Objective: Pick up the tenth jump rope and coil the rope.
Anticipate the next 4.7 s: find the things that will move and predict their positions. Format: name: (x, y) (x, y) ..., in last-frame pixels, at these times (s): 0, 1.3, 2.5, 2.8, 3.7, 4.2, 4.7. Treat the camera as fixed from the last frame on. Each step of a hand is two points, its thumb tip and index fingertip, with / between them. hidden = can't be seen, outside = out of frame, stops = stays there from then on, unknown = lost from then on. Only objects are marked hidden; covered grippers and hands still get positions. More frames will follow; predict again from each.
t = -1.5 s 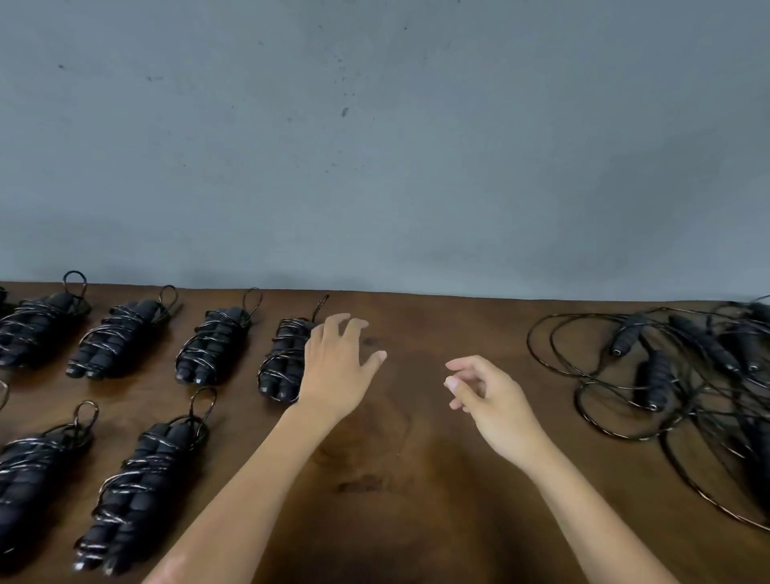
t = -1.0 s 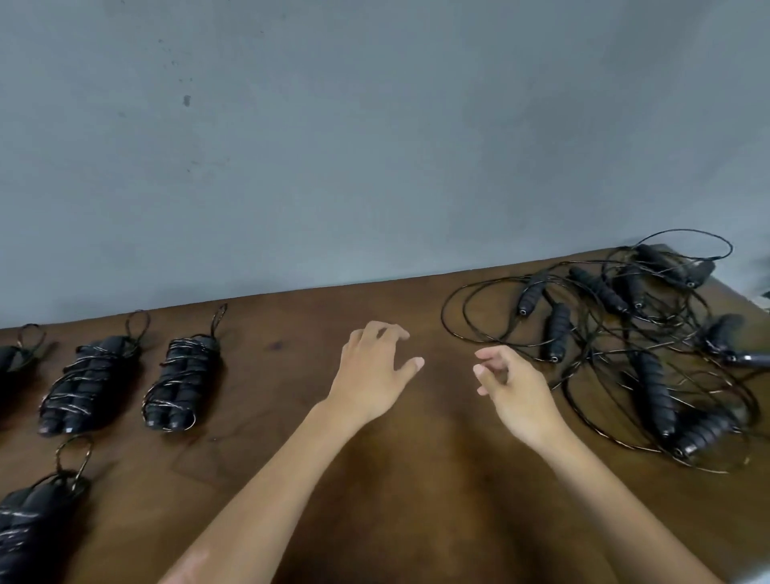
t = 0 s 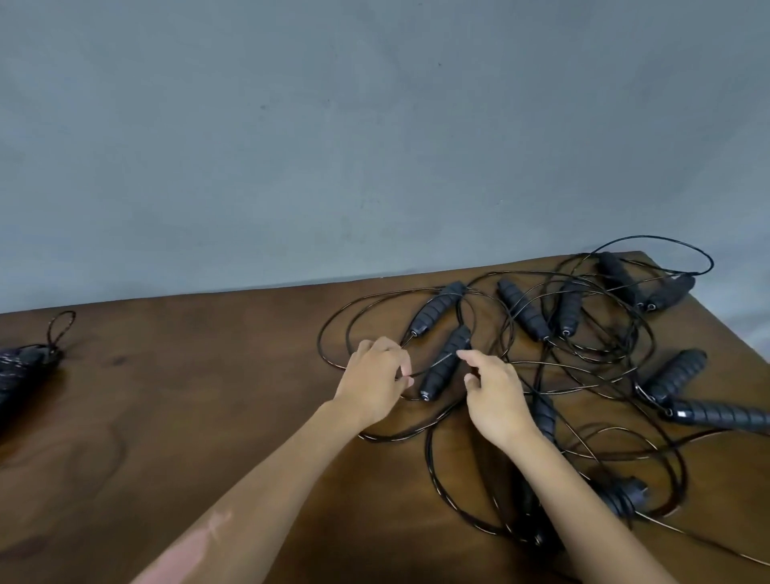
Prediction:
black jump rope with foam handles: (442, 340) (433, 314) (207, 227) (145, 247) (211, 258) (274, 260) (297, 250)
left hand: (410, 376)/(410, 373) (334, 310)/(336, 324) (143, 226)/(196, 200) (73, 247)/(109, 204) (113, 306)/(200, 293) (171, 286)/(255, 313) (325, 365)/(285, 295)
right hand: (472, 374)/(459, 351) (420, 312)/(438, 314) (130, 267)/(130, 279) (66, 273)/outside (138, 261)/(110, 235) (197, 168)/(219, 164) (199, 170)/(242, 131)

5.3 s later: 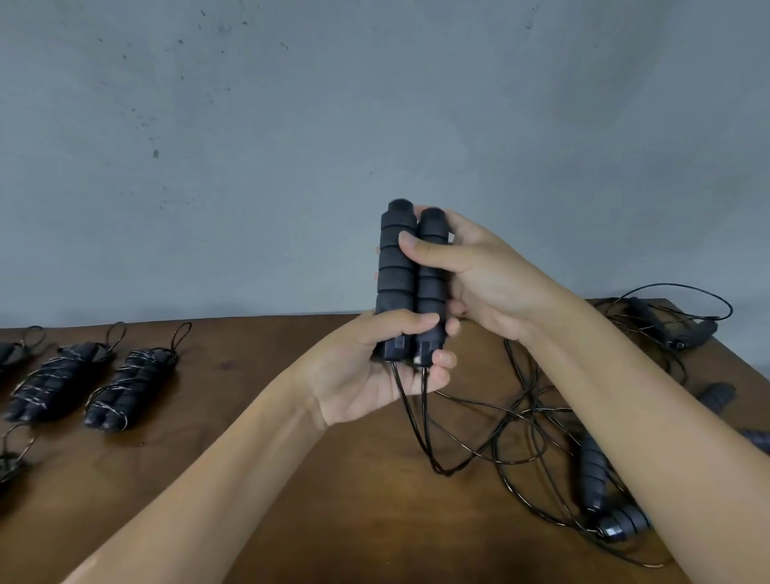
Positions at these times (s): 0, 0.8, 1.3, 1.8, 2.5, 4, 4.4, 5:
black jump rope with foam handles: (413, 283) (398, 287) (354, 295) (329, 313) (326, 342) (370, 439) (269, 380) (182, 374)
left hand: (445, 323)/(466, 316) (419, 327)/(442, 313) (396, 328)/(405, 330) (369, 350)/(372, 351) (352, 394)/(348, 390) unknown
right hand: (395, 239)/(398, 223) (382, 247)/(389, 219) (395, 269)/(368, 280) (358, 430)/(345, 463) (416, 375)/(429, 389) (318, 389)/(308, 393) (292, 412)/(286, 443) (264, 449)/(278, 481)

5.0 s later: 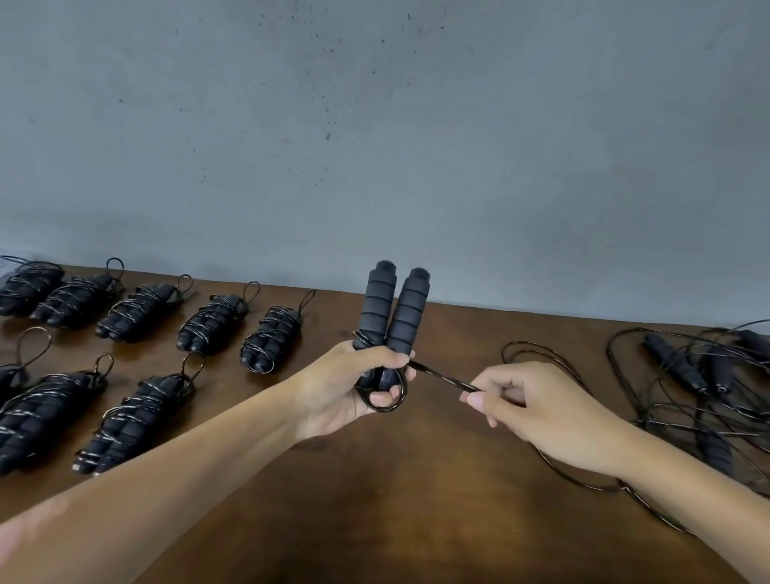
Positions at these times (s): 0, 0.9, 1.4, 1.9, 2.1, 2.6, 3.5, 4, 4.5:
black jump rope with foam handles: (391, 323) (536, 381) (615, 397) (587, 342) (566, 346) (548, 341) (616, 364) (574, 322) (538, 326)
left hand: (407, 363)/(415, 358) (538, 419)/(524, 415) (603, 447)/(598, 427) (627, 379)/(631, 381) (607, 378)/(580, 376) (561, 366)/(535, 360) (624, 417)/(621, 390) (625, 359)/(607, 349) (560, 352)/(539, 347)
right hand: (468, 396)/(483, 424) (543, 332)/(549, 329) (584, 347)/(571, 350) (608, 370)/(600, 390) (624, 370)/(624, 394) (663, 355)/(624, 353) (605, 305)/(593, 305) (611, 312)/(592, 325) (653, 320)/(641, 320)

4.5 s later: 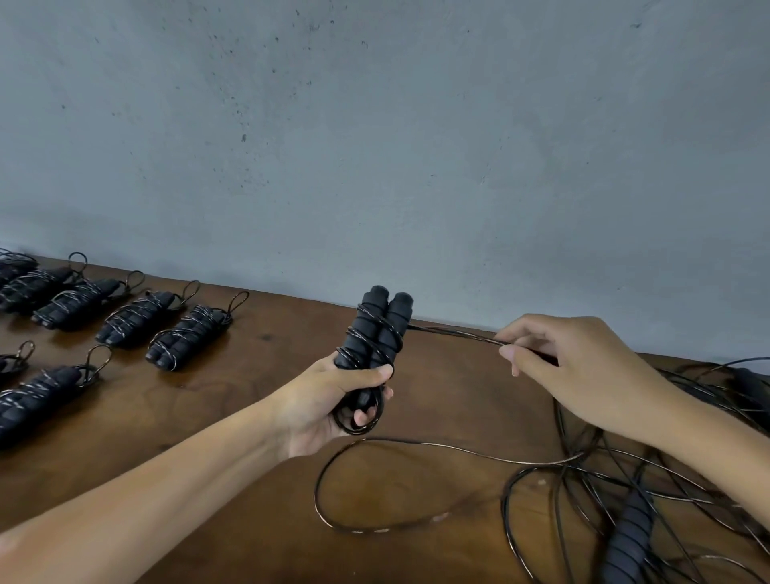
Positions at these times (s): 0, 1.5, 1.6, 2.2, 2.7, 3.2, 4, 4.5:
black jump rope with foam handles: (374, 343) (432, 431) (435, 433) (420, 371) (380, 351) (383, 362) (453, 449) (461, 458)
left hand: (396, 375)/(386, 367) (369, 391)/(438, 379) (371, 394)/(441, 377) (418, 416)/(423, 358) (406, 394)/(393, 363) (403, 408)/(392, 375) (420, 505)/(438, 463) (435, 507)/(438, 373)
right hand: (503, 346)/(490, 345) (459, 376)/(449, 376) (454, 384)/(450, 371) (432, 378)/(434, 384) (436, 388)/(424, 386) (461, 394)/(418, 364) (403, 393)/(408, 386) (391, 413)/(408, 370)

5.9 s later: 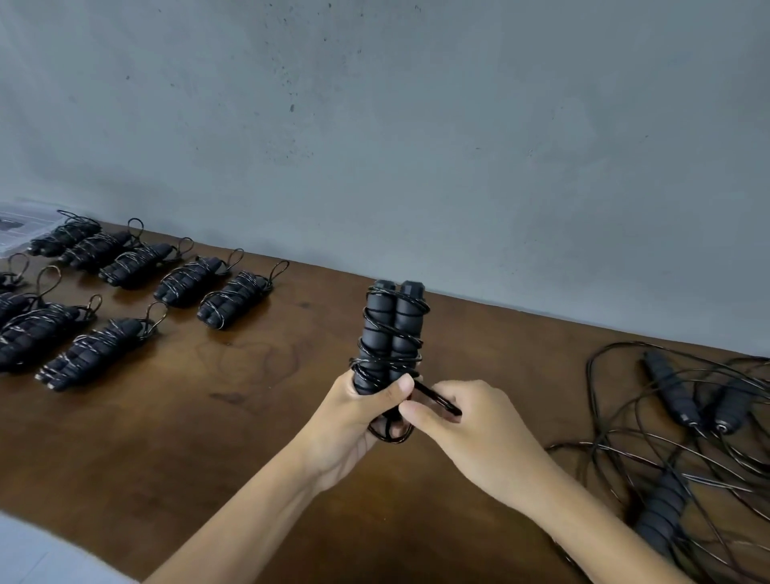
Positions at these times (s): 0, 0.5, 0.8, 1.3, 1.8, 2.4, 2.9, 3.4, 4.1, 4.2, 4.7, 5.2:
black jump rope with foam handles: (390, 343) (417, 363) (430, 358) (453, 413) (422, 432) (431, 417) (427, 430) (417, 454) (405, 443) (409, 434) (447, 421) (457, 454)
left hand: (414, 376)/(415, 383) (453, 391)/(466, 383) (461, 397)/(454, 363) (454, 441)/(452, 360) (470, 441)/(460, 430) (466, 383)/(467, 405) (476, 424)/(476, 410) (470, 464)/(467, 455) (466, 435)/(459, 408) (471, 417)/(460, 397) (484, 379)/(482, 376) (485, 366)/(493, 397)
right hand: (404, 403)/(446, 434) (447, 405)/(456, 435) (464, 399)/(481, 426) (466, 413)/(505, 437) (468, 407)/(474, 408) (512, 413)/(489, 398) (496, 450)/(466, 466) (497, 401)/(505, 418) (512, 382)/(493, 397) (514, 389)/(476, 396) (503, 372)/(493, 353) (494, 400)/(503, 363)

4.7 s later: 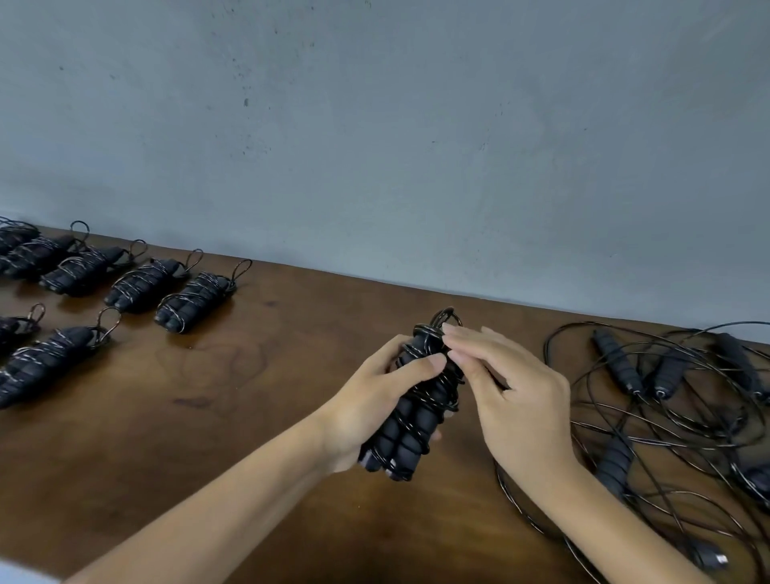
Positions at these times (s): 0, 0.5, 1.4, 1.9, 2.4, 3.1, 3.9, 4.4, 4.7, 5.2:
black jump rope with foam handles: (411, 403) (423, 433) (427, 404) (427, 382) (408, 395) (262, 405) (78, 370) (71, 370) (97, 371) (106, 366)
left hand: (444, 361)/(444, 359) (445, 348)/(455, 378) (449, 360)/(442, 374) (449, 370)/(427, 372) (431, 390)/(400, 390) (302, 352)/(317, 369) (101, 322)/(129, 344) (102, 356)/(106, 333) (123, 376)/(105, 343) (131, 361)/(111, 344)
right hand: (461, 353)/(451, 336) (455, 380)/(461, 343) (491, 357)/(497, 343) (459, 362)/(454, 358) (435, 367)/(440, 391) (319, 347)/(305, 324) (142, 325)/(141, 308) (147, 331)/(158, 318) (146, 346)/(159, 333) (151, 360)/(165, 346)

